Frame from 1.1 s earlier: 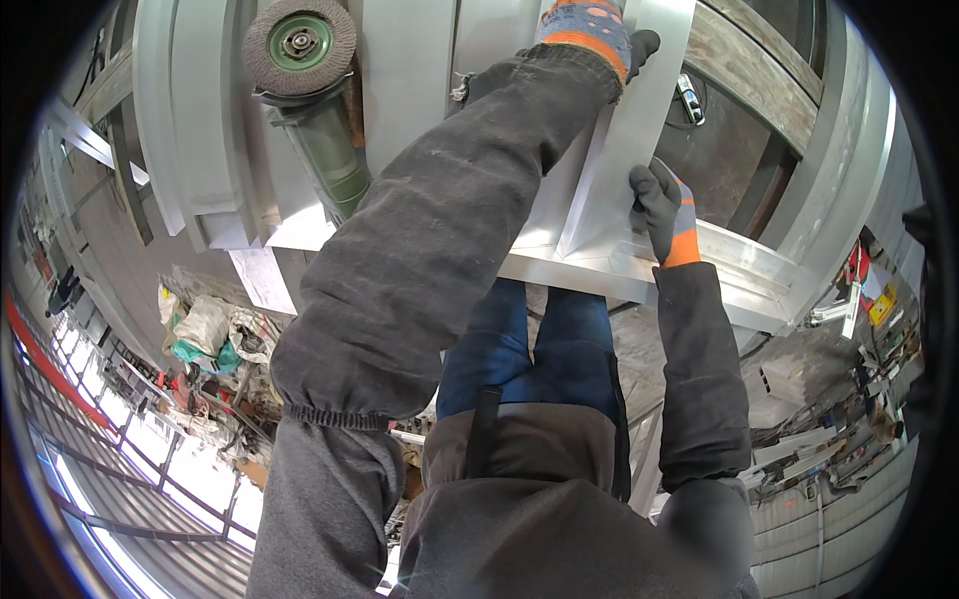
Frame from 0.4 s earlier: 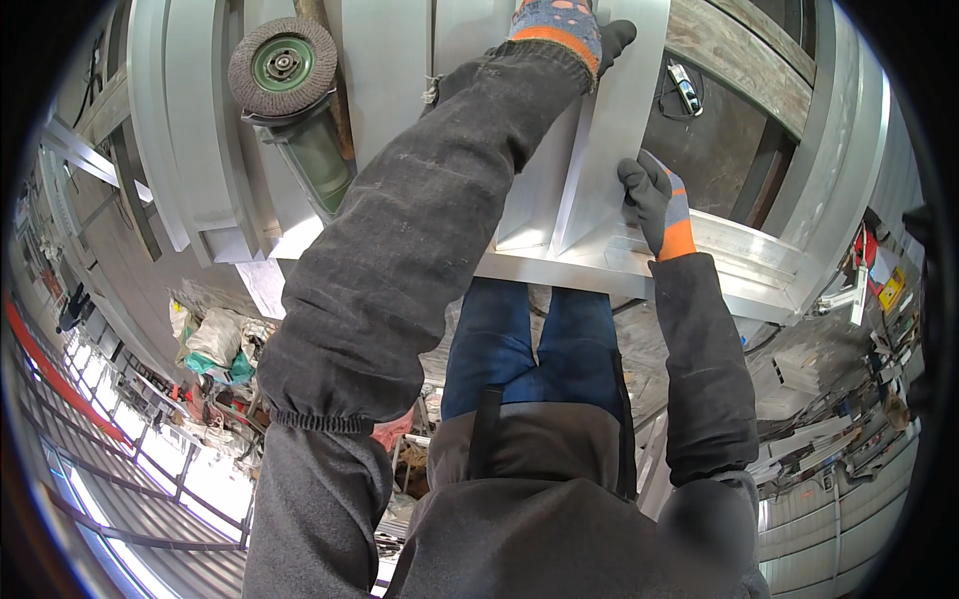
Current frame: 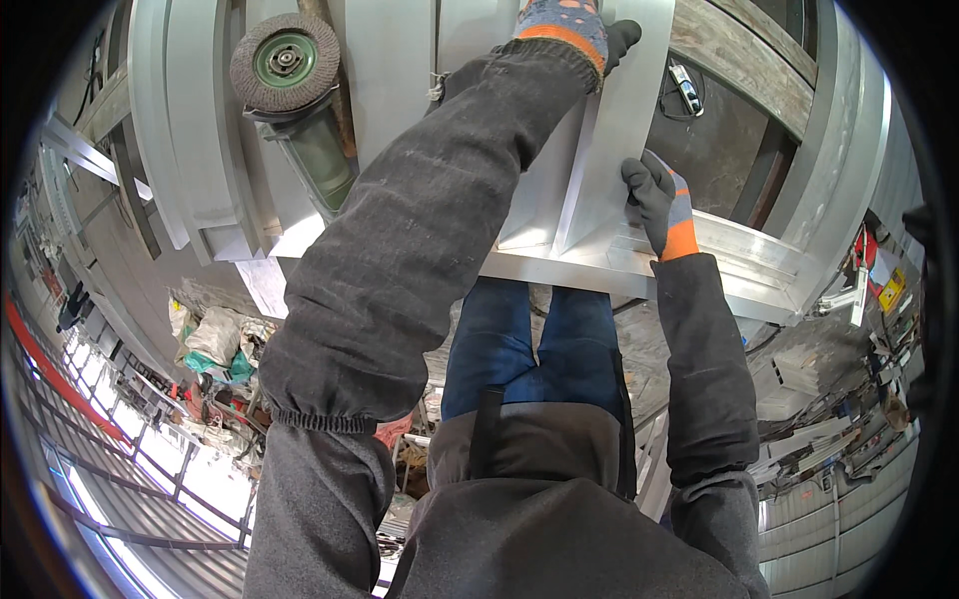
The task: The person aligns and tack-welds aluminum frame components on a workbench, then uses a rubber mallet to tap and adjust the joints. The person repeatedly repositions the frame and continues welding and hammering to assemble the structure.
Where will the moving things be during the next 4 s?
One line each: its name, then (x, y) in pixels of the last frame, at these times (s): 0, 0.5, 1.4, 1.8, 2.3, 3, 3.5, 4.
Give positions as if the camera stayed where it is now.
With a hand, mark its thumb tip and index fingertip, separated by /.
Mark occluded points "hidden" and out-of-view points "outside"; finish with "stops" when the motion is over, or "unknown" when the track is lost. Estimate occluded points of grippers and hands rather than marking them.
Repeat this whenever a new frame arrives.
aluminum louver slat: (620, 112) (626, 108) (617, 102) (611, 71) (582, 36) (571, 41) (604, 33) (619, 23)
metal bar clamp: (857, 295) (857, 295) (857, 295) (857, 295) (857, 295) (857, 295) (847, 381) (896, 179)
left hand: (631, 31)/(574, 17) (635, 31)/(585, 16) (620, 34)/(567, 22) (615, 35)/(568, 41) (580, 29)/(546, 44) (570, 28)/(531, 41) (601, 32)/(553, 39) (617, 33)/(563, 36)
right hand: (629, 159)/(618, 169) (634, 163)/(623, 161) (621, 164)/(611, 159) (646, 211)/(638, 209) (619, 231)/(622, 214) (817, 303)/(803, 296) (869, 329)/(862, 297) unknown

